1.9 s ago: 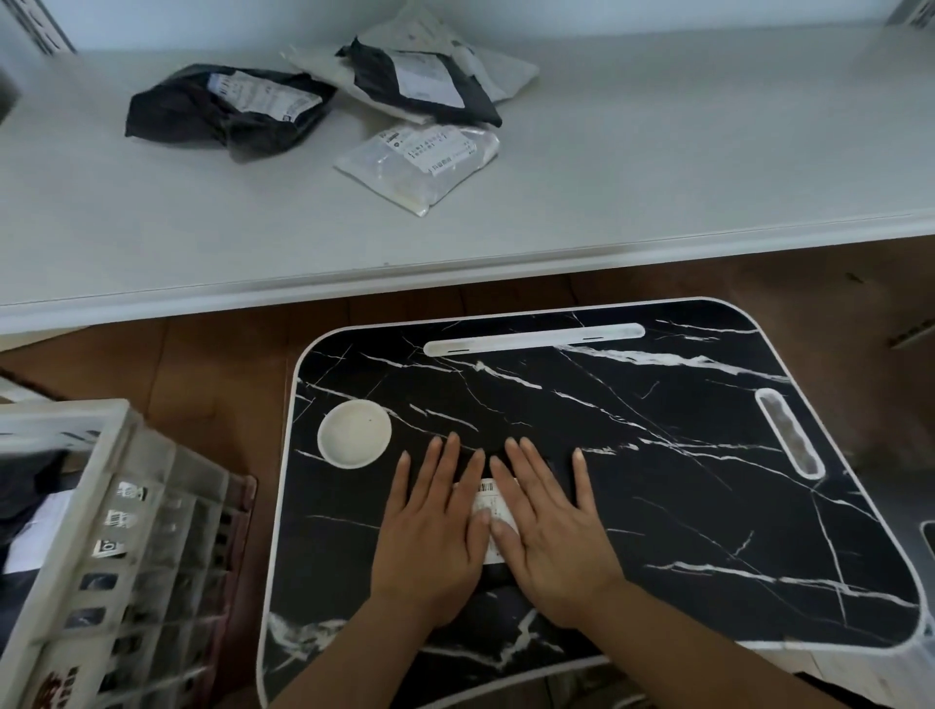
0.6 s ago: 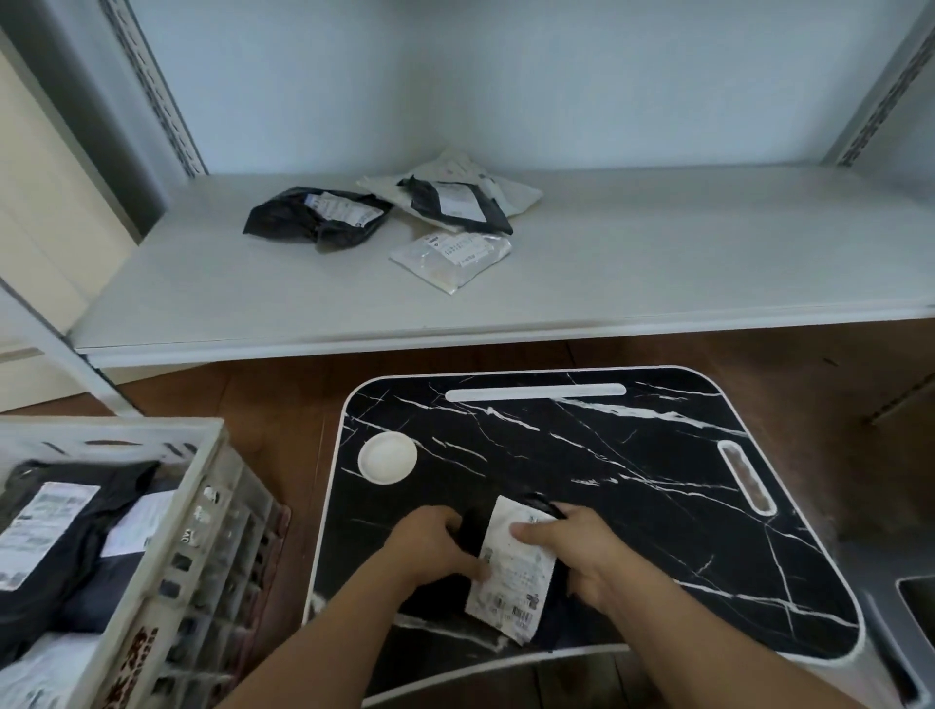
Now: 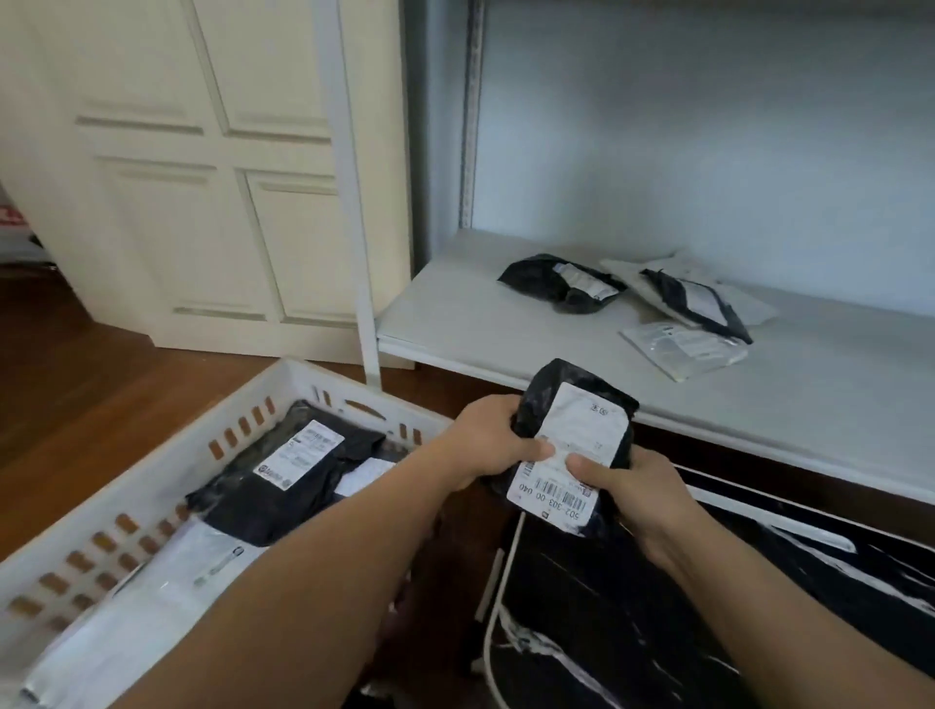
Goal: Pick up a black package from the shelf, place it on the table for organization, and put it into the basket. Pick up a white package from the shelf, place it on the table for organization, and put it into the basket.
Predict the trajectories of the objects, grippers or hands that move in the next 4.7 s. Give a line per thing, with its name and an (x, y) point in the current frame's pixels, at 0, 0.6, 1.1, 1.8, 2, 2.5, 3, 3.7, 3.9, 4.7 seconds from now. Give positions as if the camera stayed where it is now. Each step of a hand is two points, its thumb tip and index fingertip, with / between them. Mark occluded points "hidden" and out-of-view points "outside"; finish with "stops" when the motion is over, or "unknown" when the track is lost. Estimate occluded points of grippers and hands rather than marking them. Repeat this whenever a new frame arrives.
small black package with white label: (570, 450) (317, 570) (314, 617) hidden hidden hidden hidden hidden hidden hidden
large white plastic package: (698, 281) (698, 281) (698, 281) (698, 281) (698, 281) (698, 281) (670, 281) (607, 175) (678, 298) (628, 629)
left hand: (554, 449)/(547, 435) (286, 566)/(281, 551) (310, 615)/(336, 562) (533, 420)/(529, 401) (628, 404)/(623, 391) (657, 339)/(658, 321) (709, 311)/(704, 305) (641, 105)/(627, 113) (628, 200)/(601, 211) (623, 534)/(552, 497)
right hand: (564, 465)/(566, 446) (352, 513)/(364, 467) (348, 522)/(344, 492) (597, 471)/(616, 432) (683, 450)/(696, 417) (731, 422)/(716, 402) (733, 425)/(720, 408) (792, 373)/(750, 401) outside/(813, 393) (819, 631)/(794, 626)

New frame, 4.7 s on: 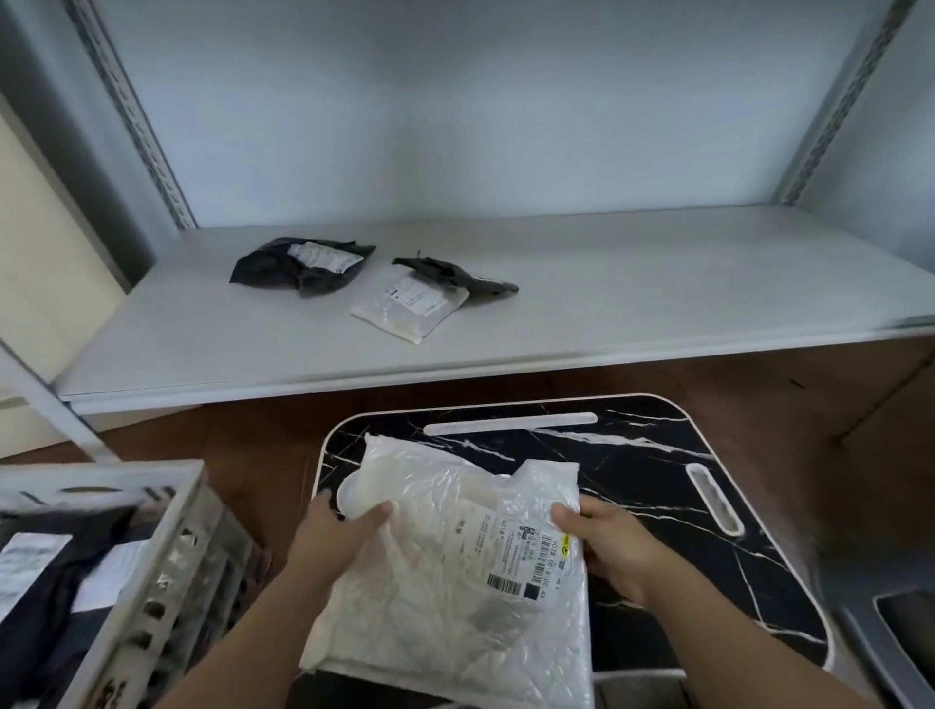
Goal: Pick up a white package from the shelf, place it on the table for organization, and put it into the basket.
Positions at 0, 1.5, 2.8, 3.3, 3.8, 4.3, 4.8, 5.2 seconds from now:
left hand: (390, 503)/(327, 494) (452, 530)/(446, 485) (453, 522)/(447, 500) (453, 521)/(446, 484) (445, 595)/(440, 541) (448, 600)/(440, 546) (477, 646)/(445, 537) (473, 674)/(443, 531)
right hand: (553, 513)/(540, 516) (460, 531)/(468, 483) (459, 530)/(460, 487) (459, 527)/(462, 482) (448, 594)/(452, 531) (447, 616)/(454, 543) (476, 666)/(502, 578) (457, 575)/(461, 512)

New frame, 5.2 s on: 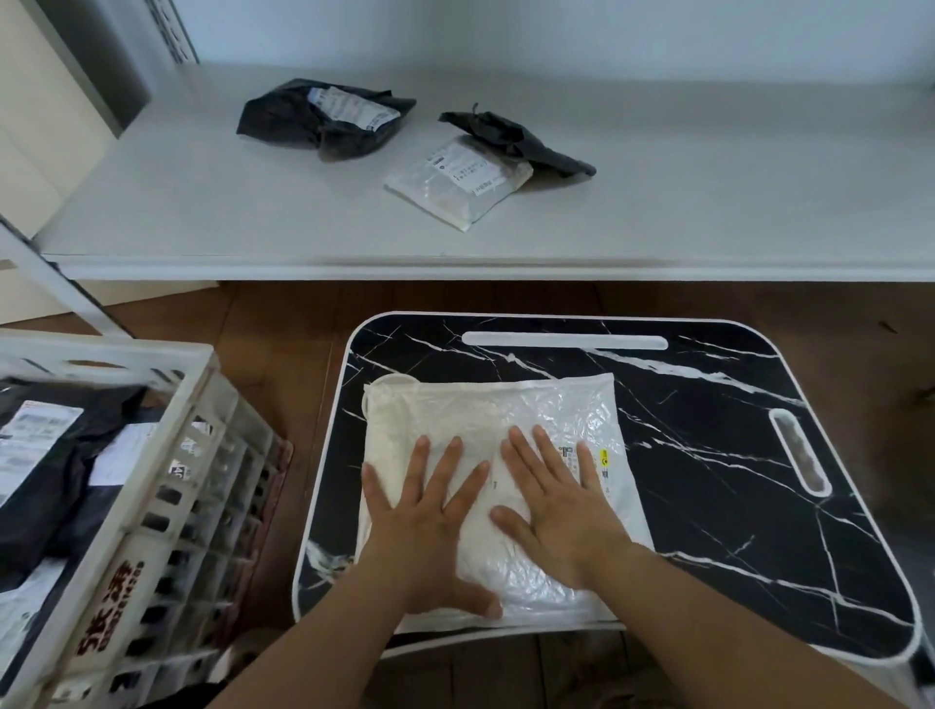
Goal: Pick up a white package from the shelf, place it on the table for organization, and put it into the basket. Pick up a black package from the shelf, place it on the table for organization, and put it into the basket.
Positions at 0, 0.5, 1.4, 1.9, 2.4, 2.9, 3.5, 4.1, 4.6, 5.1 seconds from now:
large white plastic package: (497, 500) (492, 500) (508, 409) (132, 376) (147, 616) (159, 641) (65, 549) stops
flat black package with white label: (517, 143) (517, 143) (517, 143) (517, 143) (517, 143) (517, 143) (517, 143) (517, 143) (531, 154) (629, 274)
left hand: (505, 608)/(482, 456) (513, 591)/(476, 447) (343, 438)/(346, 404) outside outside outside/(22, 611) (134, 372)/(135, 356) (493, 259)/(490, 215) (464, 202)/(460, 207) (511, 217)/(506, 261)
right hand: (497, 507)/(503, 436) (565, 477)/(607, 438) (652, 333)/(630, 367) outside/(81, 301) (8, 578)/(34, 500) (52, 550)/(89, 509) (227, 390)/(263, 349) (545, 228)/(552, 180) (541, 177)/(534, 154) (772, 86)/(733, 170)

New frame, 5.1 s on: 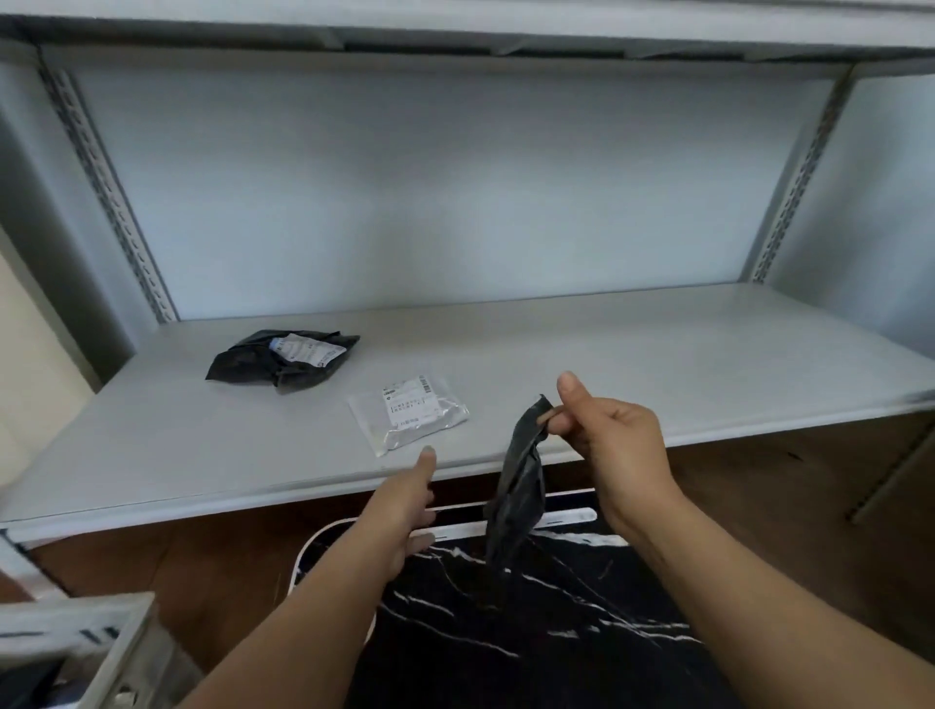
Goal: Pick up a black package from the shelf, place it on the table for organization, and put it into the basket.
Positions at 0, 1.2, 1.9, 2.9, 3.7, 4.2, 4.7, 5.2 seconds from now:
flat black package with white label: (519, 485) (475, 663) (486, 674) (483, 659) (481, 658) (481, 666) stops
left hand: (428, 444)/(433, 472) (451, 657)/(398, 665) outside/(397, 676) outside (473, 647)/(457, 595) (473, 647)/(466, 595) (476, 648)/(465, 599) (473, 661)/(455, 605)
right hand: (559, 377)/(552, 425) (513, 651)/(556, 660) outside outside/(565, 705) (485, 634)/(489, 586) (484, 636)/(480, 593) (485, 641)/(498, 595) (488, 666)/(515, 607)

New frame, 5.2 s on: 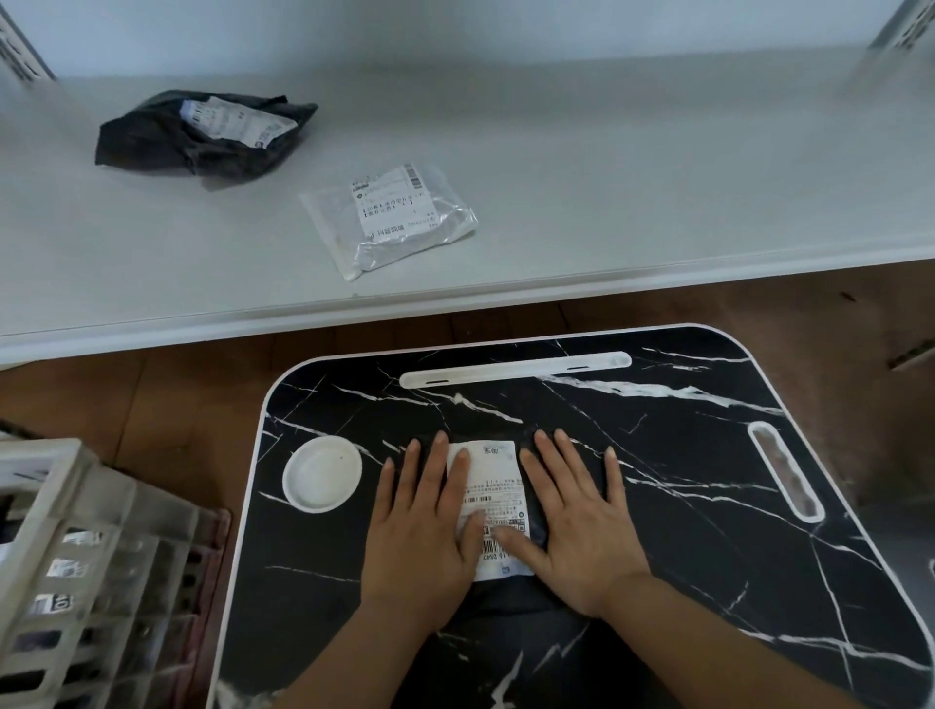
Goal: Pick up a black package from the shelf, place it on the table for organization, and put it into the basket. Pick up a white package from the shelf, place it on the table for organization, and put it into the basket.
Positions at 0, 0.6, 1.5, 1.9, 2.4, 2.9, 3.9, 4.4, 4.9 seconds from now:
flat black package with white label: (489, 519) (486, 517) (481, 522) (489, 528) (122, 539) outside (66, 563) (3, 554) (3, 554)
left hand: (475, 515)/(455, 456) (475, 512)/(459, 456) (455, 518)/(417, 517) (426, 581)/(422, 520) outside outside (66, 610)/(47, 523) (85, 421)/(67, 357) (412, 303)/(394, 258)
right hand: (493, 524)/(525, 459) (481, 494)/(481, 451) (529, 509)/(541, 517) (495, 530)/(495, 519) outside/(0, 560) outside outside (275, 476)/(302, 415) (446, 467)/(460, 405)

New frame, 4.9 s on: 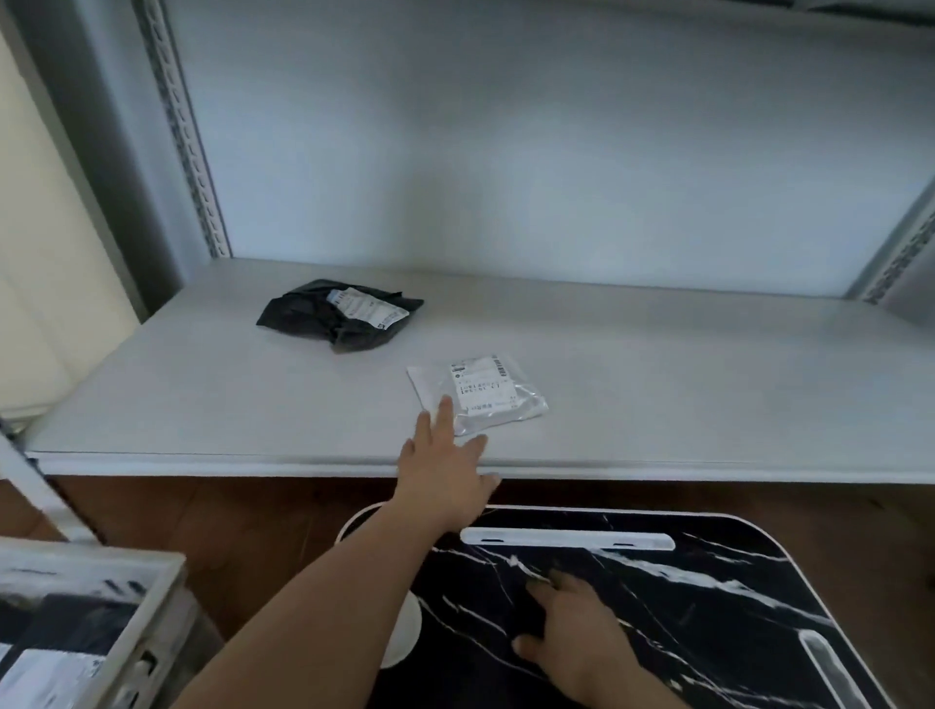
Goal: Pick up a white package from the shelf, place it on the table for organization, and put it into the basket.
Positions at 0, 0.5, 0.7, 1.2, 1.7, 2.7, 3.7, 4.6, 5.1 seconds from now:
small white translucent package: (478, 392) (515, 436) (552, 558) outside outside (540, 662) outside outside outside
left hand: (497, 471)/(482, 429) (504, 490)/(500, 473) (540, 646)/(529, 602) outside/(495, 699) (547, 707)/(545, 690) (545, 705)/(465, 631) (560, 704)/(517, 669) (497, 703)/(482, 647) outside/(484, 642)
right hand: (510, 635)/(521, 569) (587, 500)/(573, 515) (608, 557)/(588, 567) (632, 704)/outside (656, 681)/outside (665, 644)/(651, 689) (596, 647)/(590, 624) outside/(510, 659) outside/(509, 653)

